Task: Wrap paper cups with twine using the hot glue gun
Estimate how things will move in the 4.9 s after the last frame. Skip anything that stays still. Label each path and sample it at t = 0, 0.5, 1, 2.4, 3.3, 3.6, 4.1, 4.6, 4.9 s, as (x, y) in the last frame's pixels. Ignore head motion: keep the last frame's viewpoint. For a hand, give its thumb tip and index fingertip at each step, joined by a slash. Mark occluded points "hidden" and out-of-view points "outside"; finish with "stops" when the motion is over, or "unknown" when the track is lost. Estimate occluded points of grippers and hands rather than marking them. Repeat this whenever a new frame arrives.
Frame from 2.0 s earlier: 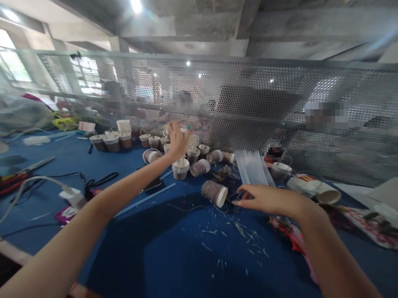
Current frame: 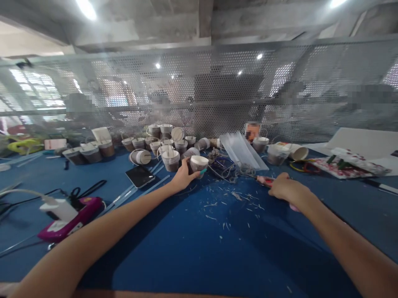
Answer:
pink hot glue gun: (270, 173) (261, 161) (253, 164) (237, 172) (235, 167) (237, 166) (238, 166) (233, 170) (226, 174)
long translucent glue stick: (146, 193) (146, 193) (146, 193) (180, 232) (205, 236) (205, 235) (203, 236) (200, 238) (215, 236)

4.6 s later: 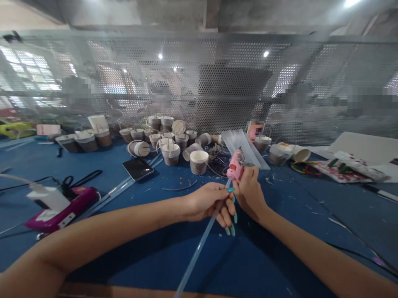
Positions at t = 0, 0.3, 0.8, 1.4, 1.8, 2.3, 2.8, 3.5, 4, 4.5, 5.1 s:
pink hot glue gun: (236, 167) (228, 171) (220, 176) (217, 181) (215, 182) (216, 181) (216, 182) (213, 181) (212, 181) (210, 181) (207, 180)
long translucent glue stick: (204, 238) (221, 239) (240, 227) (231, 241) (241, 238) (243, 239) (241, 239) (239, 238) (237, 237) stops
left hand: (233, 192)/(233, 199) (235, 194)/(235, 204) (238, 201)/(241, 220) (241, 204)/(236, 224) (237, 201)/(240, 218) (236, 199)/(239, 216) (237, 198)/(238, 215) (235, 200)/(237, 216) (233, 199)/(235, 214) (230, 196)/(233, 213) (227, 194)/(230, 211)
right hand: (236, 178)/(239, 173) (231, 182)/(231, 176) (225, 183)/(225, 183) (220, 184)/(222, 187) (222, 184)/(221, 187) (222, 185)/(222, 187) (223, 184)/(223, 188) (219, 183)/(220, 189) (219, 183)/(218, 188) unknown

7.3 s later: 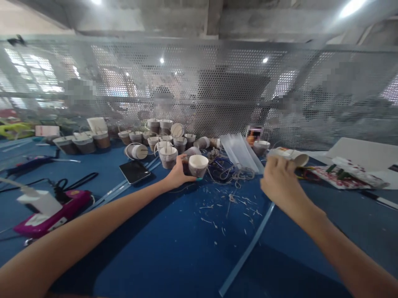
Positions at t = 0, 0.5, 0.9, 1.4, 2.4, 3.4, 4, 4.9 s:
pink hot glue gun: (283, 188) (292, 197) (292, 197) (292, 197) (292, 197) (292, 197) (292, 197) (286, 194)
loose bundle of twine: (235, 176) (235, 173) (232, 182) (237, 179) (239, 184) (238, 184) (229, 185) (228, 188)
left hand: (197, 178)/(188, 156) (204, 187)/(194, 164) (201, 182)/(199, 165) (204, 185)/(198, 165) (205, 187)/(202, 165) (206, 187)/(199, 162) (192, 171)/(191, 161) (193, 174)/(185, 155)
right hand: (266, 176)/(262, 163) (219, 193)/(222, 191) (225, 186)/(227, 190) (222, 188)/(218, 189) (213, 195)/(206, 193) (211, 197)/(206, 193) (222, 186)/(221, 182) (284, 197)/(288, 192)

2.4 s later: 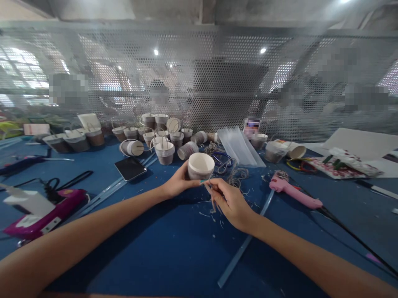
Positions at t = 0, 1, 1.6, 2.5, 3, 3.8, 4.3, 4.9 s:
twine-wrapped paper cup: (200, 167) (200, 167) (188, 160) (189, 161) (194, 163) stops
pink hot glue gun: (290, 190) (290, 190) (290, 190) (283, 186) (267, 156) (204, 192) (208, 193) (208, 191)
long translucent glue stick: (247, 241) (247, 241) (247, 241) (250, 237) (210, 178) (223, 236) (219, 236) (222, 251)
loose bundle of twine: (236, 177) (235, 177) (226, 178) (232, 176) stops
left hand: (203, 182)/(200, 160) (203, 182)/(196, 157) (189, 166)/(188, 156) (191, 169)/(182, 150) (193, 174)/(184, 150) (228, 247)/(237, 244) (219, 274)/(219, 272) (222, 265)/(215, 262)
right hand: (210, 190)/(204, 188) (209, 192)/(203, 188) (220, 180)/(219, 176) (282, 189)/(285, 184) (264, 163)/(270, 164) (207, 200)/(210, 193) (207, 199)/(212, 195) (209, 196)/(214, 195)

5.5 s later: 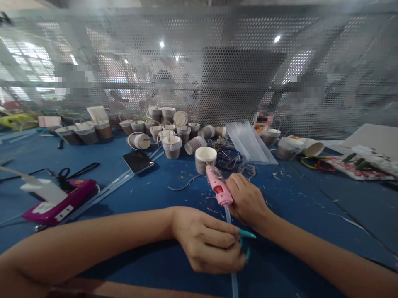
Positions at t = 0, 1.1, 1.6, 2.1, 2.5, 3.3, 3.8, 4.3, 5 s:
pink hot glue gun: (219, 186) (220, 187) (211, 187) (211, 185) (212, 185) (216, 186) (250, 164) (290, 178) (302, 189)
long translucent glue stick: (232, 248) (232, 247) (233, 251) (233, 250) (233, 250) (232, 249) (276, 236) (269, 235) (272, 247)
left hand: (234, 262)/(236, 260) (233, 267)/(238, 264) (238, 263)/(241, 262) (239, 259)/(236, 256) (239, 257)/(238, 255) (236, 259)/(234, 257) (213, 193)/(195, 154) (208, 173)/(194, 146) (211, 174)/(209, 159)
right hand: (220, 191)/(225, 192) (223, 192)/(227, 193) (214, 189)/(218, 191) (215, 188)/(218, 191) (217, 188)/(219, 191) (220, 190)/(222, 194) (248, 170)/(253, 173) (287, 179)/(300, 177) (229, 174)/(225, 184)

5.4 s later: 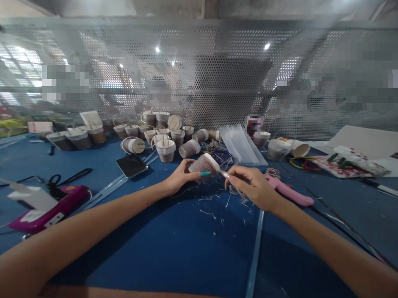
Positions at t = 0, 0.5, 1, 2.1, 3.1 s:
twine-wrapped paper cup: (204, 168) (206, 177) (207, 179) (208, 176) (200, 159)
loose bundle of twine: (234, 182) (233, 184) (232, 185) (232, 179) (225, 175)
left hand: (203, 172)/(197, 163) (198, 165)/(201, 171) (200, 166)/(203, 171) (202, 169)/(204, 167) (193, 160)/(192, 157)
right hand: (225, 176)/(228, 187) (222, 177)/(222, 183) (222, 166)/(218, 173) (233, 158)/(230, 159) (218, 179)/(220, 171)

